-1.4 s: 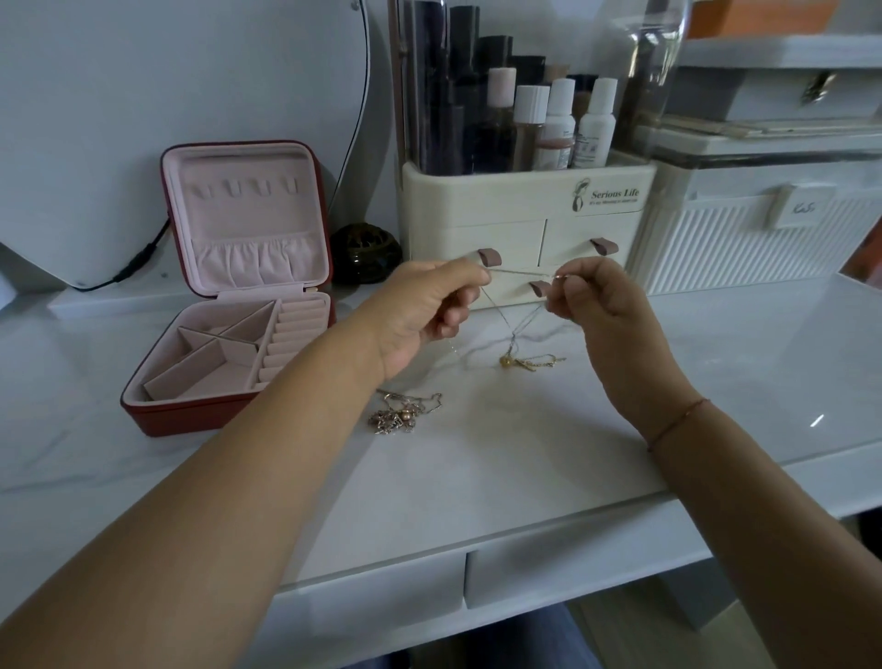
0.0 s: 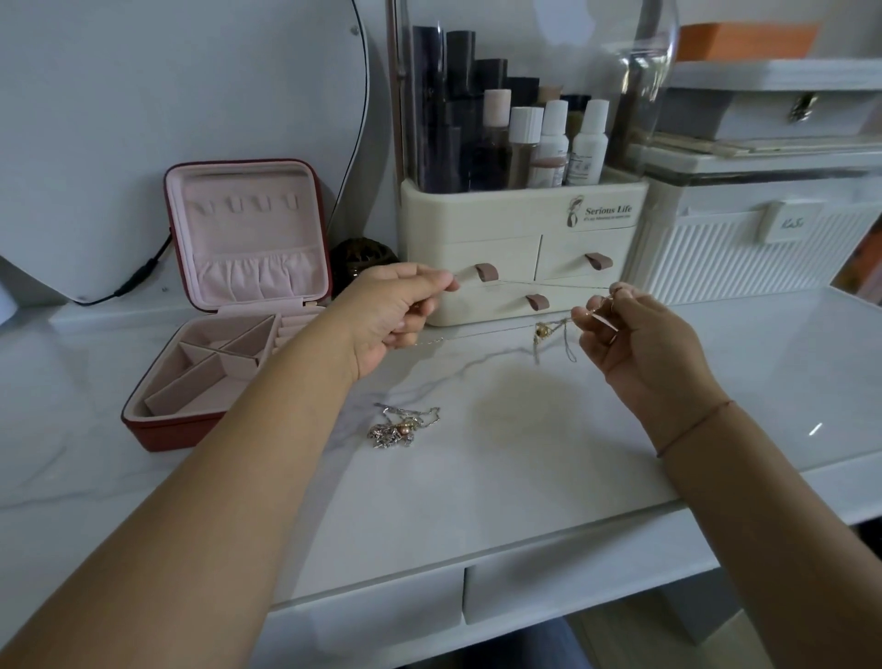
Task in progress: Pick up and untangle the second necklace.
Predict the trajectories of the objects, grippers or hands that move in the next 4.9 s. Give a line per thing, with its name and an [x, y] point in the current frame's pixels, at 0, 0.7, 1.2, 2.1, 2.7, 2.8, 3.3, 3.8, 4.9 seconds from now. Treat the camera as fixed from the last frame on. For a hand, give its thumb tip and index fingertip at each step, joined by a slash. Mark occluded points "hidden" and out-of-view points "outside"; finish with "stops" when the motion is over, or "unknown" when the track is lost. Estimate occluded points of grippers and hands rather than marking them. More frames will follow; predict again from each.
tangled thin necklace chains with gold bead and pendant: [544, 328] [517, 357] [522, 367] [514, 308] [528, 272] [534, 275] [554, 356] [529, 275] [491, 345]
left hand: [447, 276]/[454, 290] [444, 297]/[448, 314] [445, 314]/[448, 328] [498, 308]/[506, 313] [404, 269]/[408, 272] [401, 268]/[405, 271] [492, 334]/[495, 321] [522, 328]/[529, 336] [509, 307]/[505, 322]
right hand: [613, 290]/[613, 289] [601, 333]/[590, 337] [549, 350]/[543, 336] [558, 264]/[548, 271] [626, 267]/[611, 269] [628, 267]/[611, 271] [554, 250]/[549, 265] [537, 224]/[541, 244] [503, 325]/[510, 328]

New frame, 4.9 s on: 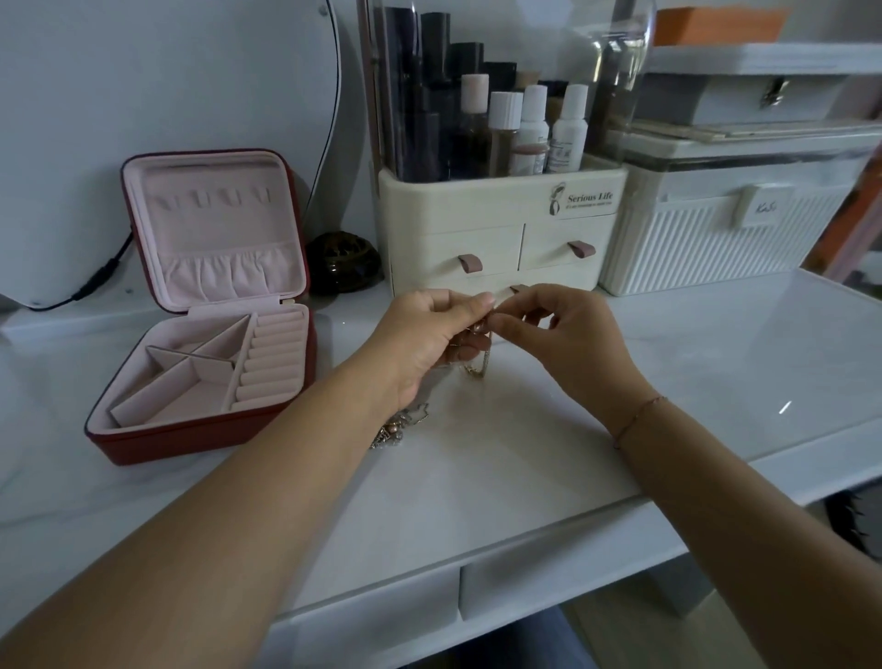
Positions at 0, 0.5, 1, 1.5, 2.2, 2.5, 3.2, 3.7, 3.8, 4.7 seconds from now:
tangled thin necklace chains with gold bead and pendant: [478, 338] [502, 341] [518, 347] [504, 348] [543, 387] [542, 347] [564, 372] [528, 352] [530, 356] [516, 309]
left hand: [495, 299]/[492, 314] [471, 316]/[474, 302] [451, 298]/[471, 305] [470, 284]/[472, 318] [461, 301]/[461, 322] [445, 296]/[438, 315] [466, 346]/[445, 351] [518, 347]/[524, 330] [523, 358]/[530, 346] [462, 300]/[476, 299]
right hand: [490, 317]/[497, 321] [534, 284]/[525, 305] [563, 274]/[584, 291] [601, 262]/[606, 280] [644, 264]/[642, 276] [649, 294]/[652, 288] [627, 291]/[622, 308] [575, 175]/[568, 192] [575, 163]/[568, 181] [681, 327]/[657, 325]

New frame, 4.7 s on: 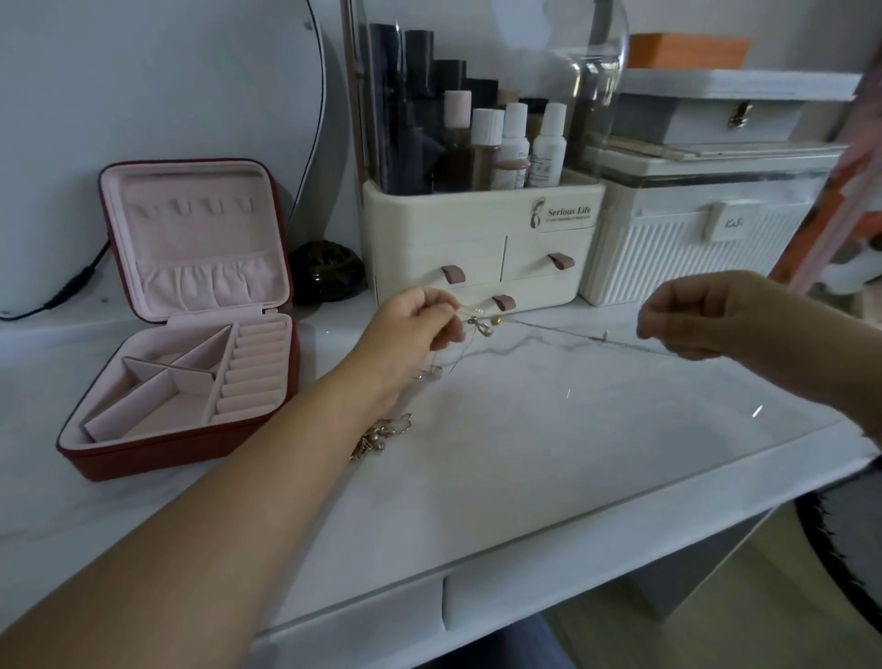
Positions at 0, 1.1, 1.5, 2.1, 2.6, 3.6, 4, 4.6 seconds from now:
tangled thin necklace chains with gold bead and pendant: [498, 320] [476, 311] [498, 305] [475, 325] [490, 346] [536, 408] [532, 383] [540, 369]
left hand: [446, 311]/[459, 310] [428, 288]/[418, 301] [442, 301]/[428, 318] [435, 306]/[415, 321] [456, 300]/[452, 327] [479, 366]/[515, 365] [488, 371]/[498, 350] [446, 273]/[463, 290]
right hand: [653, 339]/[632, 336] [677, 273]/[642, 325] [606, 334]/[636, 286] [697, 269]/[669, 280] [698, 258]/[671, 250] [640, 277]/[602, 242] [637, 265]/[601, 232] [591, 335]/[557, 325]

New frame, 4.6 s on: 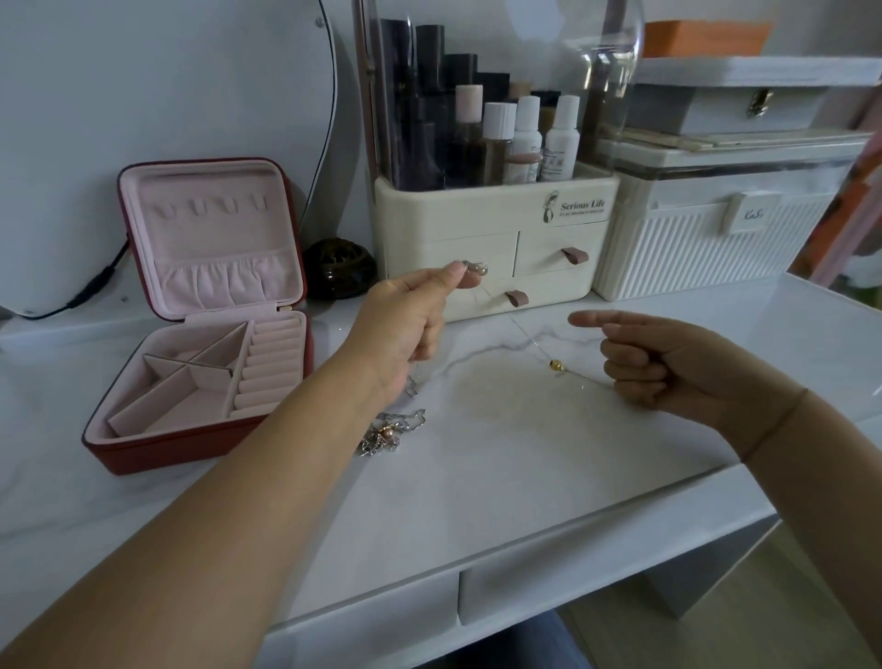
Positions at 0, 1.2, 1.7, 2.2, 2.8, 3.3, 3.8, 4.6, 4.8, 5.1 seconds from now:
tangled thin necklace chains with gold bead and pendant: [554, 364] [503, 371] [512, 378] [506, 371] [500, 374] [498, 376] [494, 376] [490, 367] [479, 353] [474, 356]
left hand: [459, 269]/[476, 285] [500, 329]/[501, 338] [530, 363]/[531, 366] [508, 279]/[522, 286] [491, 269]/[493, 277] [481, 273]/[490, 279] [491, 278]/[499, 282] [387, 235]/[395, 236] [370, 221]/[378, 220] [395, 231]/[404, 233]
right hand: [606, 330]/[570, 320] [551, 261]/[534, 245] [533, 263]/[518, 238] [514, 265]/[500, 236] [512, 264]/[490, 245] [516, 263]/[505, 247] [512, 265]/[499, 241] [578, 225]/[568, 223] [590, 230]/[590, 230] [579, 244]/[578, 244]

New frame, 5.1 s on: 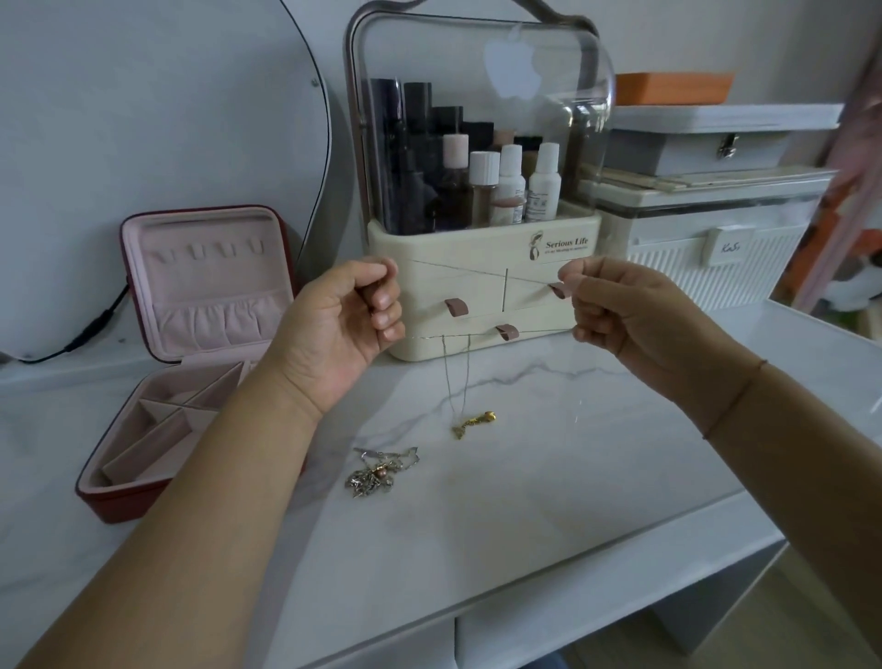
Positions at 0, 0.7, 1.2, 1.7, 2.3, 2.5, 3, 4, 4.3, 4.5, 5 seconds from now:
tangled thin necklace chains with gold bead and pendant: [464, 393] [456, 339] [492, 300] [481, 339] [477, 414] [475, 406] [457, 412] [467, 397] [468, 403] stops
left hand: [386, 275]/[394, 277] [441, 257]/[457, 229] [513, 348]/[504, 342] [484, 297]/[502, 298] [440, 359]/[466, 357] [433, 369]/[459, 365] [438, 373]/[463, 364] [440, 350]/[437, 350] [461, 370]/[460, 360] [457, 365]/[456, 361] [449, 370]/[452, 369]
right hand: [563, 283]/[562, 283] [525, 68]/[485, 76] outside [570, 38]/[520, 19] [522, 370]/[499, 372] [505, 366]/[490, 364] [444, 378]/[456, 359] [466, 371]/[465, 377] [471, 372]/[463, 383] [468, 372]/[462, 382] [459, 378]/[458, 375]

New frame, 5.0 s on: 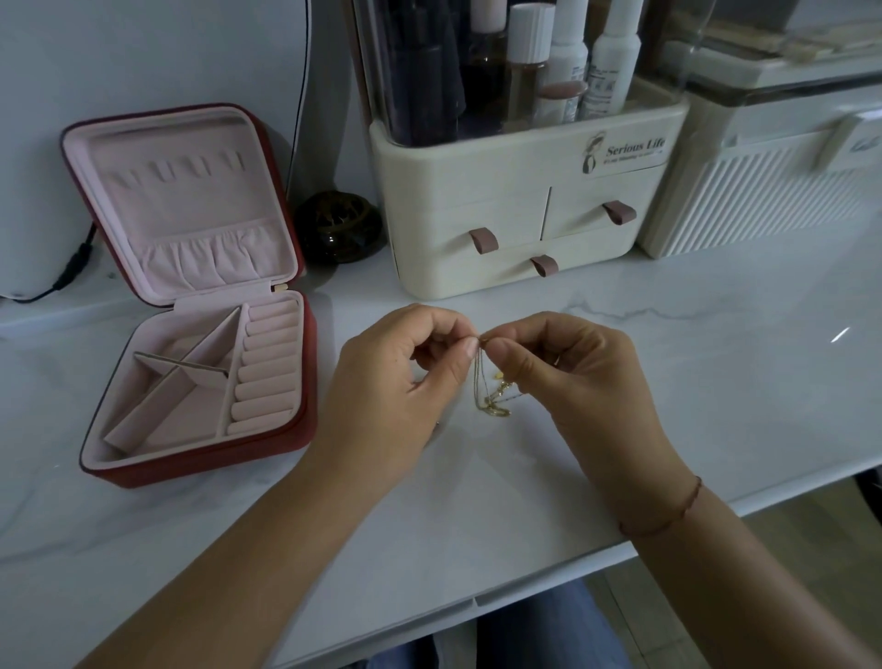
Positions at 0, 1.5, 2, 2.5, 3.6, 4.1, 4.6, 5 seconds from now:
left hand: [473, 339]/[477, 337] [458, 351]/[465, 357] [489, 355]/[482, 327] [453, 331]/[464, 341] [447, 300]/[436, 308] [450, 321]/[459, 311] [442, 323]/[436, 332] [439, 310]/[439, 315]
right hand: [485, 348]/[484, 348] [489, 319]/[493, 339] [483, 300]/[480, 329] [484, 329]/[482, 350] [473, 317]/[474, 341] [462, 310]/[464, 333] [458, 320]/[463, 343] [462, 308]/[469, 329]

